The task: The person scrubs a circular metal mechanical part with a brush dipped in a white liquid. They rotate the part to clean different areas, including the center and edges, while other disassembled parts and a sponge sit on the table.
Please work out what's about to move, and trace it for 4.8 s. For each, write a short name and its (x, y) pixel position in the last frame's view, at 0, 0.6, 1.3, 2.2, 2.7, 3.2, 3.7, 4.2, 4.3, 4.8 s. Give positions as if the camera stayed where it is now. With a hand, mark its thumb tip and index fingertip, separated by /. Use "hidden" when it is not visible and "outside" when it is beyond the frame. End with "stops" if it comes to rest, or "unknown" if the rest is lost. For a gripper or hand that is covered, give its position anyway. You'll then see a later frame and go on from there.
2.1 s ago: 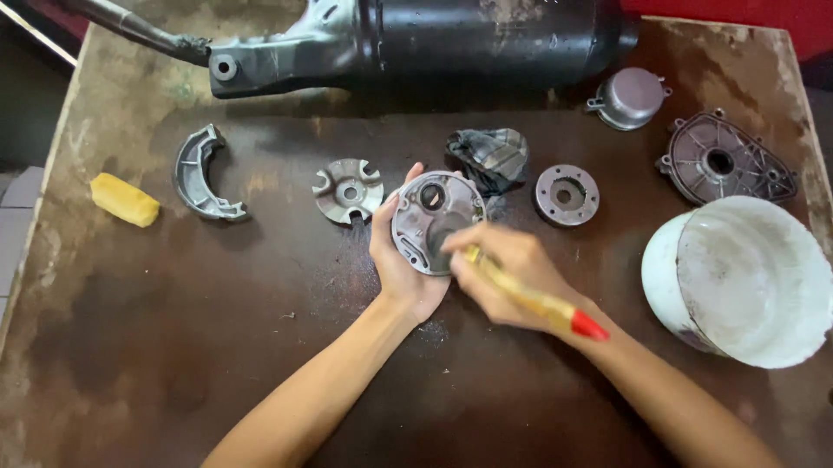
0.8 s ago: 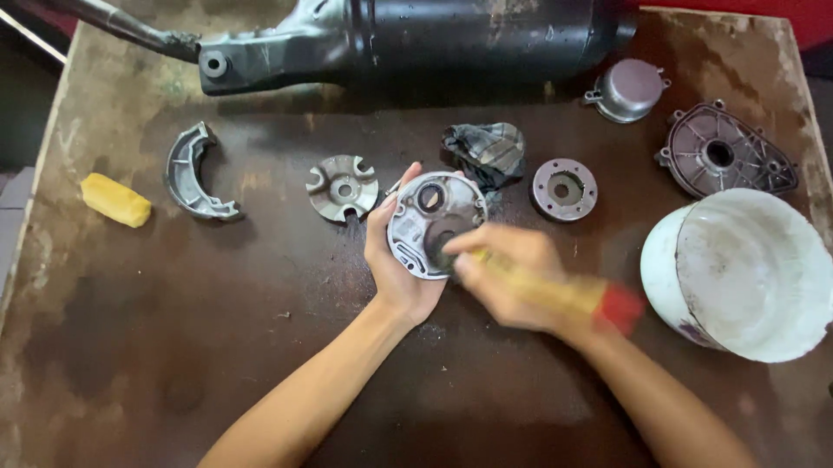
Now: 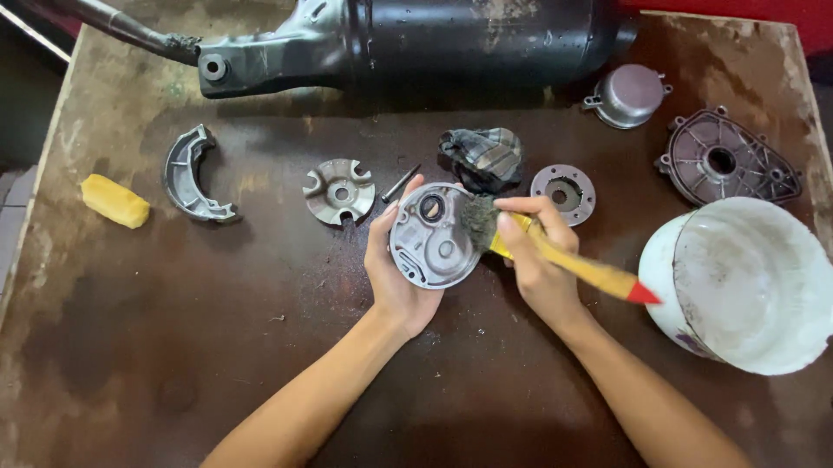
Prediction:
yellow paintbrush with red tip: (553, 254) (533, 286) (544, 268) (546, 258) (550, 260) (551, 255) (546, 252) (543, 255) (522, 285) (534, 274)
right hand: (503, 221)/(497, 211) (470, 273)/(466, 265) (490, 238)/(487, 224) (491, 234)/(485, 230) (494, 232)/(491, 227) (499, 224)/(497, 219) (493, 227)/(491, 220) (490, 225)/(487, 220) (469, 256)/(469, 248) (477, 250)/(476, 237)

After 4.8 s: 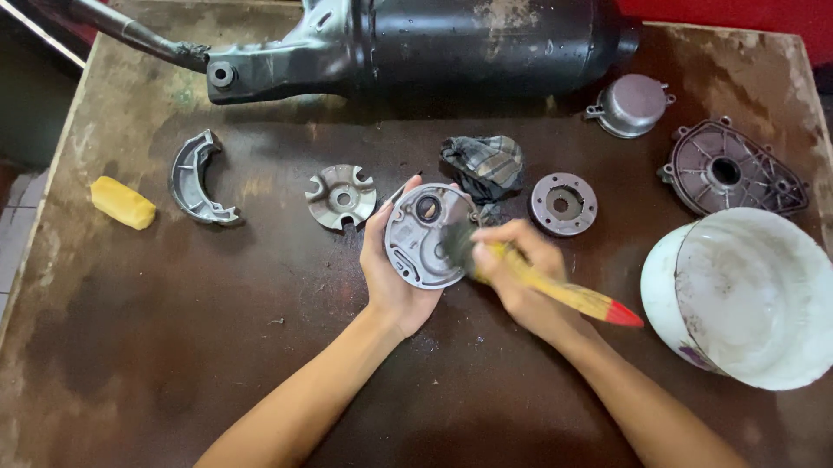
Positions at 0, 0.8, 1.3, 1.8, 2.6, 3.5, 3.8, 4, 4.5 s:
round silver metal cover: (431, 235) (434, 244) (438, 245) stops
yellow paintbrush with red tip: (538, 281) (533, 283) (532, 287) (550, 275) (547, 275) (522, 287) (527, 291) (521, 290) (530, 287)
left hand: (386, 208)/(423, 176) (396, 208)/(432, 180) (399, 211)/(433, 183) stops
right hand: (481, 256)/(480, 243) (473, 267)/(474, 259) (475, 267)/(478, 255) (501, 236)/(506, 227) (499, 239)/(502, 227) (466, 285)/(462, 272) (475, 275)/(469, 264) (463, 283)/(459, 268) (472, 269)/(476, 254)

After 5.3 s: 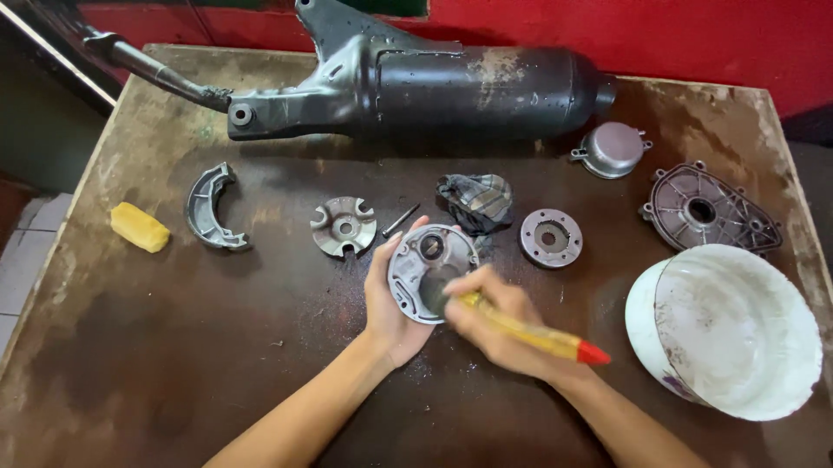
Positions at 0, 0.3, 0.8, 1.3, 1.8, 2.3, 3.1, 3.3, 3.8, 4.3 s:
yellow paintbrush with red tip: (510, 326) (511, 318) (516, 314) (516, 314) (517, 315) (519, 308) (521, 301) (513, 314) (510, 320) (510, 313)
right hand: (455, 314)/(456, 296) (456, 307)/(454, 296) (464, 301)/(463, 290) (462, 304)/(462, 295) (463, 305)/(461, 294) (465, 299)/(463, 290) (467, 288)/(461, 281) (459, 307)/(455, 296) stops

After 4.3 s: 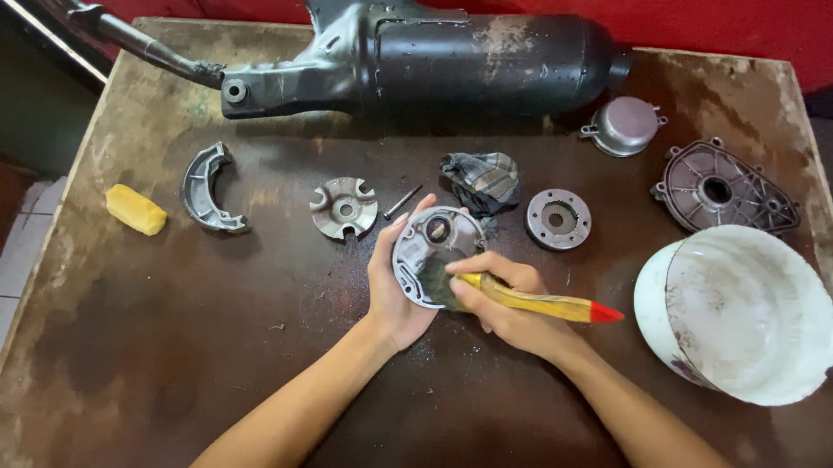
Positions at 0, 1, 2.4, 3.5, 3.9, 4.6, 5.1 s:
yellow paintbrush with red tip: (515, 299) (524, 296) (540, 281) (515, 308) (535, 276) (526, 271) (533, 271)
left hand: (401, 219)/(440, 194) (386, 220)/(417, 183) (387, 220)/(422, 191) stops
right hand: (459, 290)/(452, 276) (468, 284)/(460, 273) (487, 247)/(485, 235) (462, 287)/(457, 272) (485, 251)/(479, 238) (475, 270)/(478, 240) (502, 247)/(487, 226)

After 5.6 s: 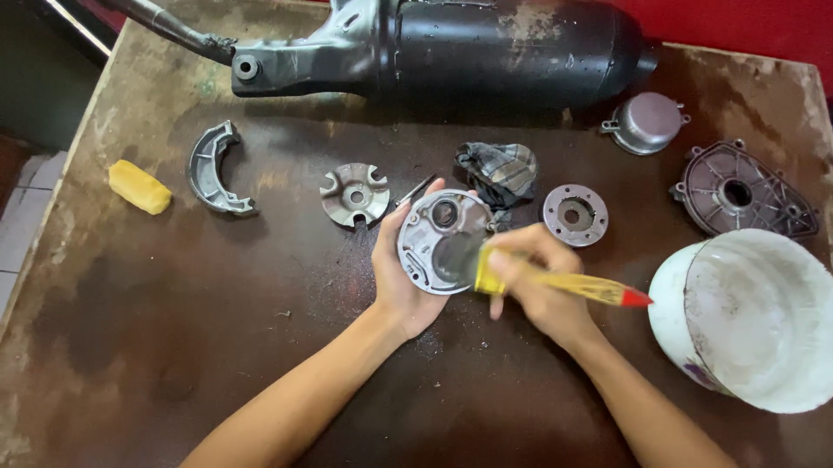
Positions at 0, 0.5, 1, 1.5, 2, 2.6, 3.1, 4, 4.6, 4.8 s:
yellow paintbrush with red tip: (539, 277) (553, 267) (557, 267) (566, 262) (563, 265) (537, 289) (526, 261) (551, 272) (535, 303) (537, 290)
left hand: (400, 203)/(443, 179) (402, 203)/(445, 178) (404, 205)/(445, 181) (401, 206)/(442, 176) (403, 202)/(444, 176) (400, 202)/(440, 173) (417, 206)/(458, 180) (399, 202)/(437, 168) stops
right hand: (496, 259)/(493, 250) (516, 237)/(512, 237) (518, 238)/(513, 234) (530, 231)/(524, 228) (529, 236)/(524, 233) (497, 257)/(499, 250) (474, 224)/(476, 213) (504, 250)/(494, 233) (494, 273)/(489, 256) (501, 254)/(495, 238)

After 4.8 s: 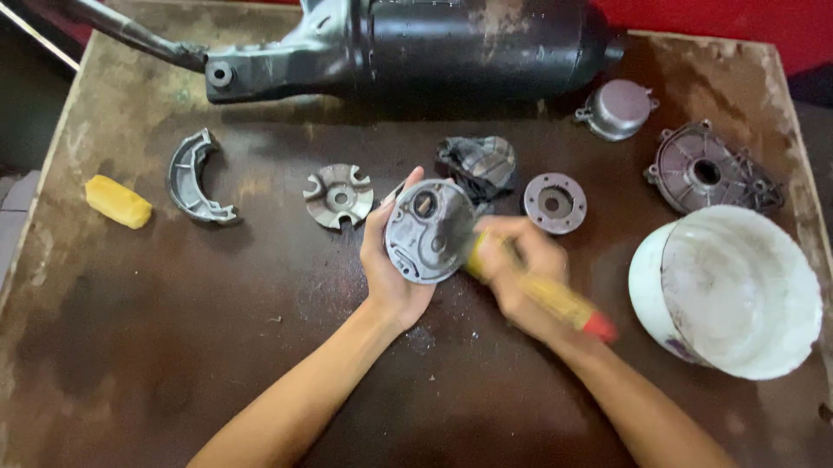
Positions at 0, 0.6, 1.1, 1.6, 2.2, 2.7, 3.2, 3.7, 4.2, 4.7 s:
yellow paintbrush with red tip: (523, 279) (525, 281) (530, 274) (523, 277) (522, 277) (532, 273) (530, 273) (538, 261) stops
right hand: (486, 246)/(481, 230) (489, 254)/(478, 247) (490, 247)/(477, 244) (484, 253)/(474, 243) (489, 242)/(483, 225) (497, 240)/(487, 221) (494, 244)/(482, 224) (501, 230)/(490, 212) (505, 232)/(494, 218) (505, 235)/(496, 226)

